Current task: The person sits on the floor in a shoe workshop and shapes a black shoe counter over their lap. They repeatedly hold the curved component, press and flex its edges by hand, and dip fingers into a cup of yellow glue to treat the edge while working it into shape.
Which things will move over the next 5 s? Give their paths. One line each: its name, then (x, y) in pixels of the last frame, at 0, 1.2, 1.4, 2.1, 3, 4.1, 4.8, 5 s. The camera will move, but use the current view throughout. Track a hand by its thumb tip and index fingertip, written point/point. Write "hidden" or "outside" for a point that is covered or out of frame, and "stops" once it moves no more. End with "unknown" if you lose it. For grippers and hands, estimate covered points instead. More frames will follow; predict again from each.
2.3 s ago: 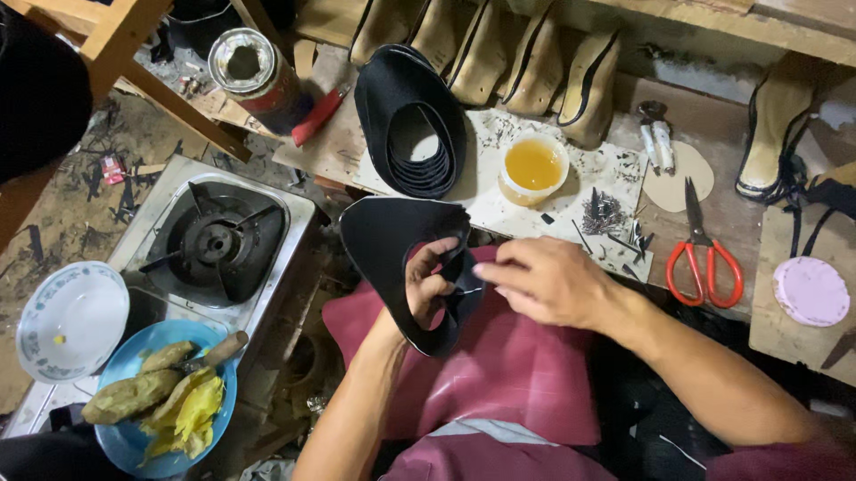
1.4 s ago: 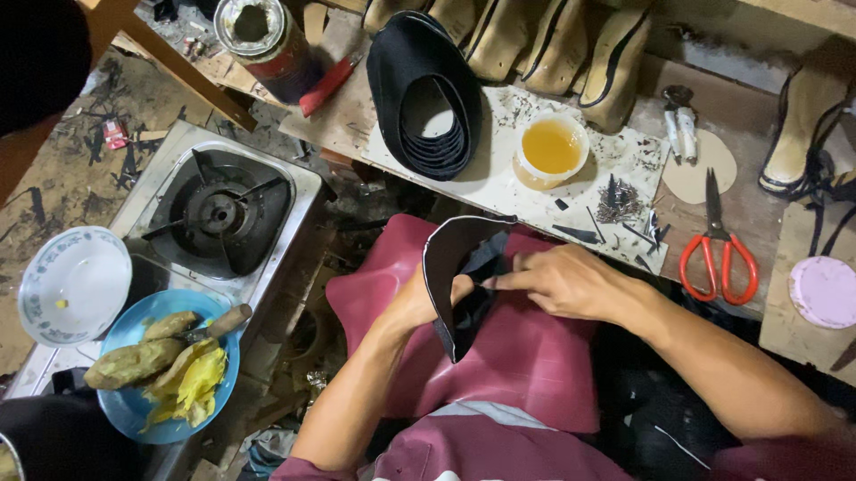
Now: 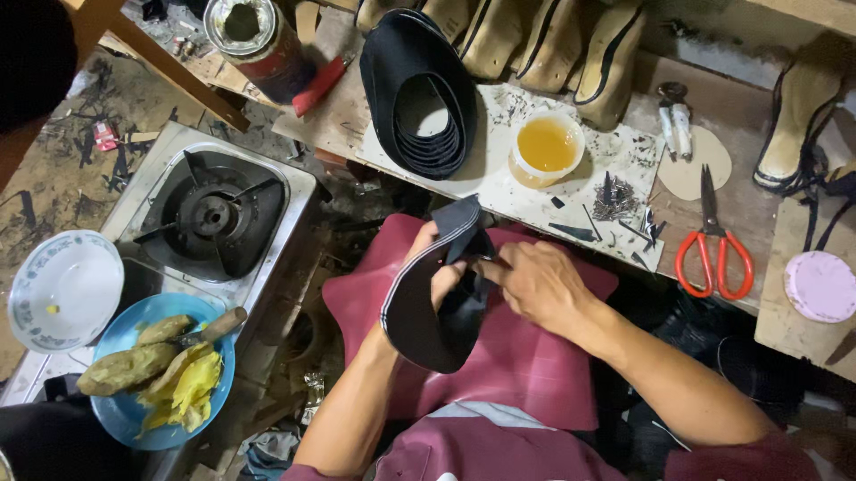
black curved shoe upper: (435, 294) (458, 268) (460, 302) (466, 213) (367, 303) (360, 306) (441, 307) (422, 300)
left hand: (460, 268)/(461, 226) (449, 252)/(431, 213) (452, 268)/(440, 232) (450, 272)/(425, 230) (428, 264)/(441, 257) (449, 258)/(459, 254) (447, 251)/(456, 236) (434, 256)/(429, 234)
right hand: (505, 281)/(481, 266) (492, 280)/(496, 235) (473, 290)/(483, 235) (490, 264)/(490, 207) (533, 203)/(547, 203) (497, 281)/(470, 261) (502, 288)/(474, 275) (525, 248)/(507, 230)

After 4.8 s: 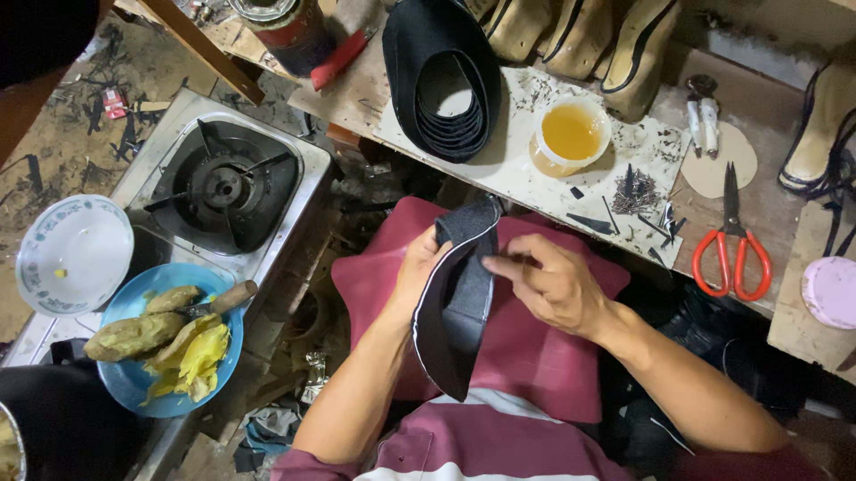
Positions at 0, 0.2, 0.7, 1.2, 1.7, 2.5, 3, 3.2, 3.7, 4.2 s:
black curved shoe upper: (455, 294) (435, 286) (393, 294) (430, 312) (443, 309) (446, 318) (449, 315) (439, 304) (439, 299) (445, 310)
left hand: (464, 237)/(474, 223) (451, 242)/(446, 219) (437, 240)/(444, 238) (469, 233)/(482, 239) (461, 227)/(470, 223) (470, 242)/(471, 237) (460, 235)/(456, 229) (446, 216)/(448, 218) (463, 258)/(468, 267) (472, 266)/(485, 266)
right hand: (519, 277)/(491, 263) (544, 238)/(528, 219) (552, 175)/(568, 158) (518, 260)/(494, 237) (518, 276)/(492, 262) (510, 273)/(496, 248) (521, 277)/(494, 265) (506, 293)/(496, 253) (558, 182)/(576, 153) (519, 274)/(491, 250)

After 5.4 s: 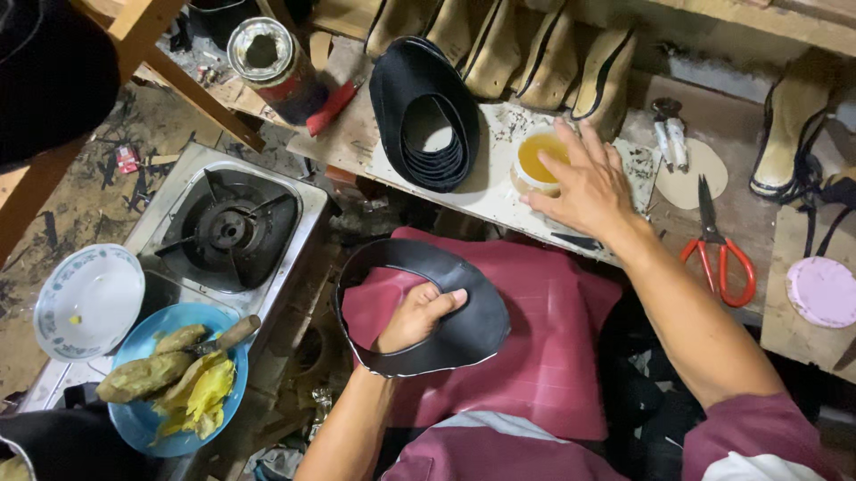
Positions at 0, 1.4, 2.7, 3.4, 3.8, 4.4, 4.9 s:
black curved shoe upper: (435, 310) (423, 290) (444, 318) (448, 320) (445, 304) (429, 294) (437, 286)
left hand: (461, 294)/(475, 297) (440, 259)/(460, 254) (451, 287)/(466, 280) (463, 291)/(481, 286) (443, 267)/(461, 265) (450, 282)/(462, 302) (467, 276)/(474, 299)
right hand: (530, 199)/(543, 160) (522, 297)/(499, 284) (537, 204)/(550, 189) (512, 281)/(487, 280) (504, 295)/(488, 268) (532, 193)/(547, 159) (498, 302)/(478, 274)

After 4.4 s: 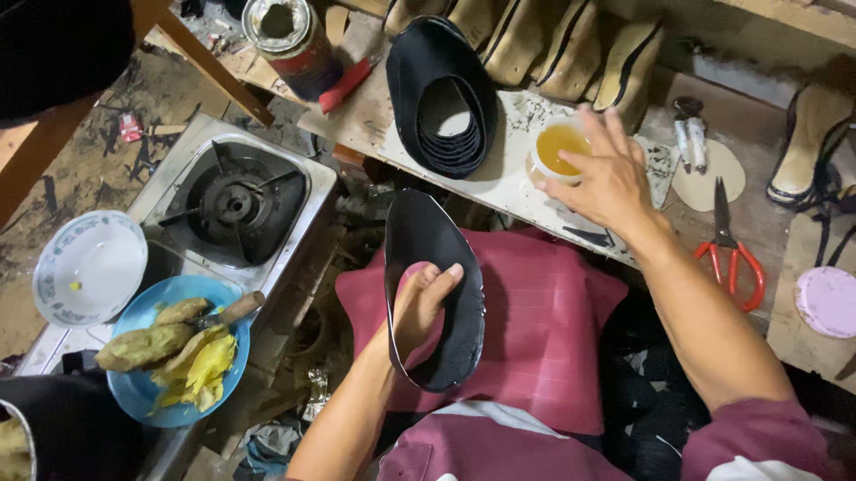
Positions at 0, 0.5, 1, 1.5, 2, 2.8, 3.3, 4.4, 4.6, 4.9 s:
black curved shoe upper: (436, 283) (444, 275) (429, 249) (443, 267) (391, 256) (853, 38) outside outside stops
black curved shoe upper: (440, 86) (440, 86) (440, 86) (440, 86) (440, 86) (440, 86) (440, 86) (462, 175) (406, 304) (445, 317)
left hand: (458, 273)/(469, 293) (475, 267)/(481, 290) (461, 245)/(476, 254) (469, 247)/(478, 254) (424, 230)/(447, 241) (468, 273)/(475, 252) (458, 278)/(465, 262) (456, 232)/(450, 232) (470, 264)/(465, 256) (483, 280)/(475, 273)
right hand: (546, 187)/(563, 153) (505, 295)/(487, 266) (507, 293)/(486, 279) (499, 311)/(479, 315) (479, 342)/(505, 263) (807, 177)/outside outside (587, 242)/(603, 206) (540, 257)/(544, 224) (519, 267)/(521, 235)

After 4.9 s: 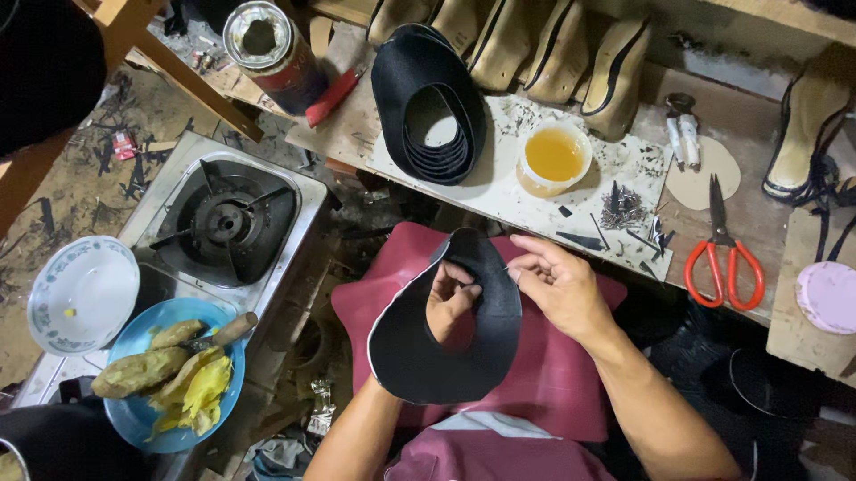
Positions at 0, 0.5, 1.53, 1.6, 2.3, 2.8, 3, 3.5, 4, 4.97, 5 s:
black curved shoe upper: (441, 327) (410, 337) (399, 329) (400, 325) (402, 292) (420, 281) (423, 286) (413, 280) (413, 289) (441, 300) (450, 301)
left hand: (478, 289)/(470, 282) (498, 302)/(484, 308) (456, 305)/(459, 273) (452, 301)/(454, 272) (451, 291)/(455, 259) (462, 285)/(471, 255) (467, 289)/(477, 257) (459, 284)/(469, 250) (441, 271)/(437, 232) (473, 270)/(471, 229) (475, 271)/(472, 229)
right hand: (514, 274)/(515, 241) (496, 300)/(493, 264) (490, 295)/(481, 257) (495, 286)/(496, 248) (544, 214)/(555, 203) (525, 276)/(487, 264) (518, 283)/(492, 274) (533, 293)/(491, 276) (544, 219)/(534, 195) (512, 297)/(480, 272) (511, 300)/(482, 273)

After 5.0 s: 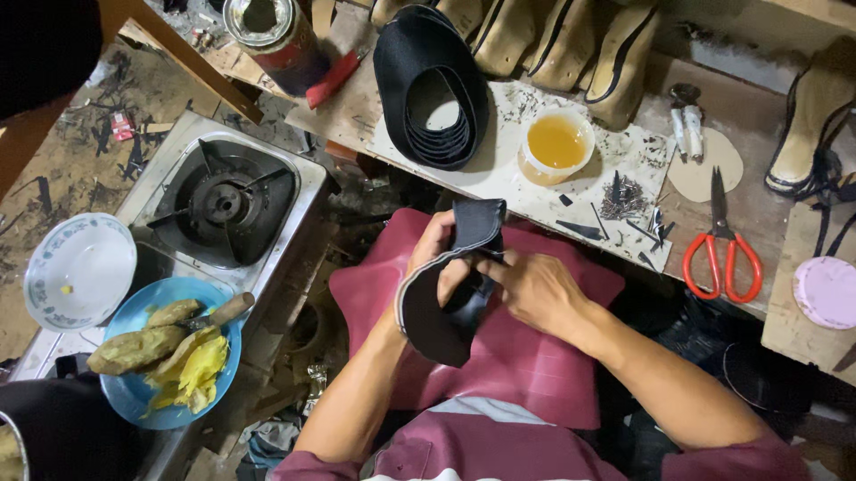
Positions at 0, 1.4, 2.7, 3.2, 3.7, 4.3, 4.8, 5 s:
black curved shoe upper: (448, 287) (458, 302) (454, 293) (404, 311) (433, 318) (442, 311) (407, 316) (349, 296)
left hand: (473, 257)/(472, 215) (465, 261)/(450, 226) (460, 272)/(463, 267) (459, 258)/(466, 261) (471, 263)/(481, 267) (468, 254)/(477, 253) (434, 247)/(438, 240) (423, 241)/(438, 246)
right hand: (509, 288)/(481, 260) (481, 274)/(494, 227) (537, 180)/(563, 144) (537, 216)/(541, 205) (513, 272)/(490, 249) (523, 283)/(499, 272) (556, 202)/(560, 172) (547, 186)/(560, 171)

